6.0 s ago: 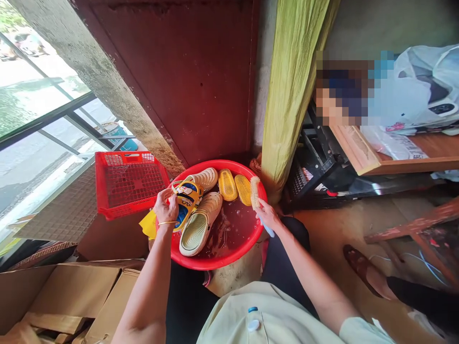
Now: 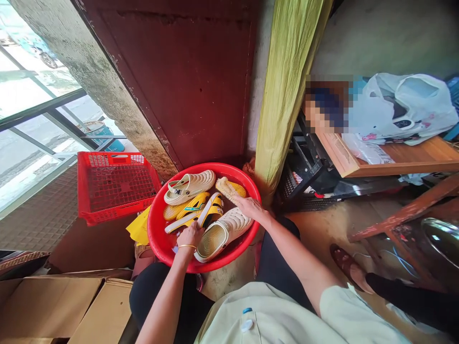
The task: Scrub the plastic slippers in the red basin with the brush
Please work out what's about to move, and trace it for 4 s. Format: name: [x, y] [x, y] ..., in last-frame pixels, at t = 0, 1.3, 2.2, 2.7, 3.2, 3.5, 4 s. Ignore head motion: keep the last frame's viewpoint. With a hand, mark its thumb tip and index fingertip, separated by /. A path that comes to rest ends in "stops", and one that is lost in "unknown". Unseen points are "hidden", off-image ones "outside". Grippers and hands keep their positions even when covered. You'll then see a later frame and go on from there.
scrubbing brush: hidden [237, 189] [194, 194] [198, 223] [193, 214] [200, 221] [219, 202]
yellow cartoon slipper with blue insole: [210, 210] [203, 217] stops
yellow slipper with dark lining: [236, 189] [226, 189] [182, 205] [171, 208] [167, 207] [166, 209] [184, 207]
left hand: [204, 230]/[200, 227] [220, 201]/[225, 190] [185, 201]/[191, 204] [174, 201]/[191, 201] [177, 200]/[183, 199] [180, 200]/[178, 198] [194, 203]/[181, 196]

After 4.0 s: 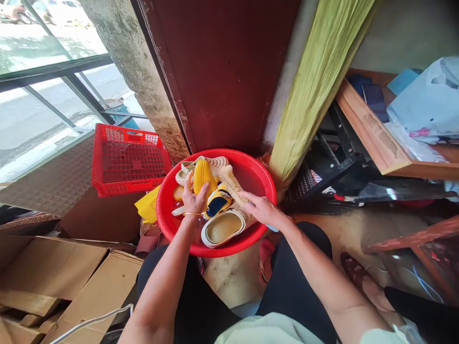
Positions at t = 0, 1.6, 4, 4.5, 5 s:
scrubbing brush: [234, 185] [230, 189] [231, 211] [235, 212] [244, 207]
yellow slipper with dark lining: [204, 179] hidden [196, 189] [210, 201] [217, 213]
right hand: [244, 204]/[236, 192] [237, 200]/[227, 191] [248, 218]/[236, 212] [245, 218]/[234, 213] [248, 211]/[240, 206]

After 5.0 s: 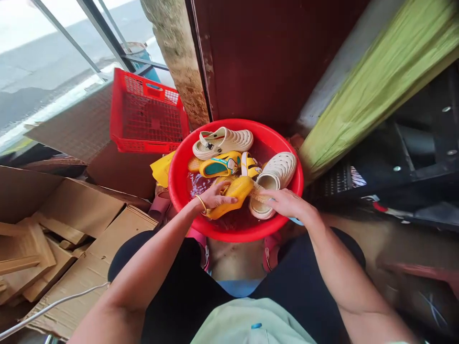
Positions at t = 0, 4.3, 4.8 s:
scrubbing brush: [263, 196] [261, 168] [257, 163]
yellow slipper with dark lining: [232, 196] [217, 140] [230, 153]
left hand: [236, 203]/[233, 185] [212, 145]/[213, 142] [237, 162]/[234, 154]
right hand: [267, 202]/[258, 194] [265, 195]/[262, 174] unknown

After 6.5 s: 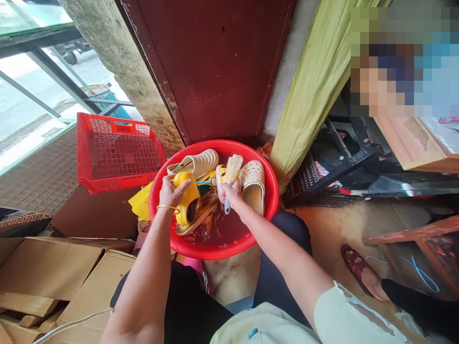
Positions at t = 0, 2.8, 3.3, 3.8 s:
yellow cartoon slipper with blue insole: [220, 182] hidden [211, 189] [180, 192]

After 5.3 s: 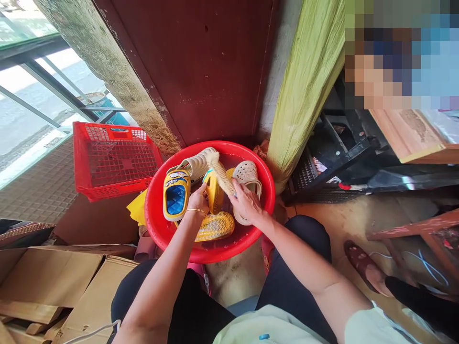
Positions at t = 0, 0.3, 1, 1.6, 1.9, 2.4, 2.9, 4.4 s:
scrubbing brush: [221, 175] [203, 194] [230, 170] [234, 168] [230, 172] [214, 186] [203, 194] [228, 196]
yellow cartoon slipper with green insole: [214, 191] [204, 181] [205, 190] [208, 191] [214, 180] stops
yellow slipper with ribbed sole: [212, 226] [212, 226] [212, 226] [212, 226] [218, 228] [213, 210] [210, 211] [186, 184]
left hand: [209, 182]/[212, 188] [196, 187]/[205, 191] [201, 190]/[200, 191] [214, 211]/[212, 198] [215, 245]/[221, 213] [219, 208]/[215, 194] [215, 212]/[213, 198] [186, 179]/[183, 177]
right hand: [232, 196]/[230, 180] [232, 205]/[215, 192] [239, 190]/[239, 175] [241, 189]/[241, 174] [238, 192]/[238, 177] [232, 202]/[226, 185] [232, 199]/[219, 186] [246, 205]/[234, 192]

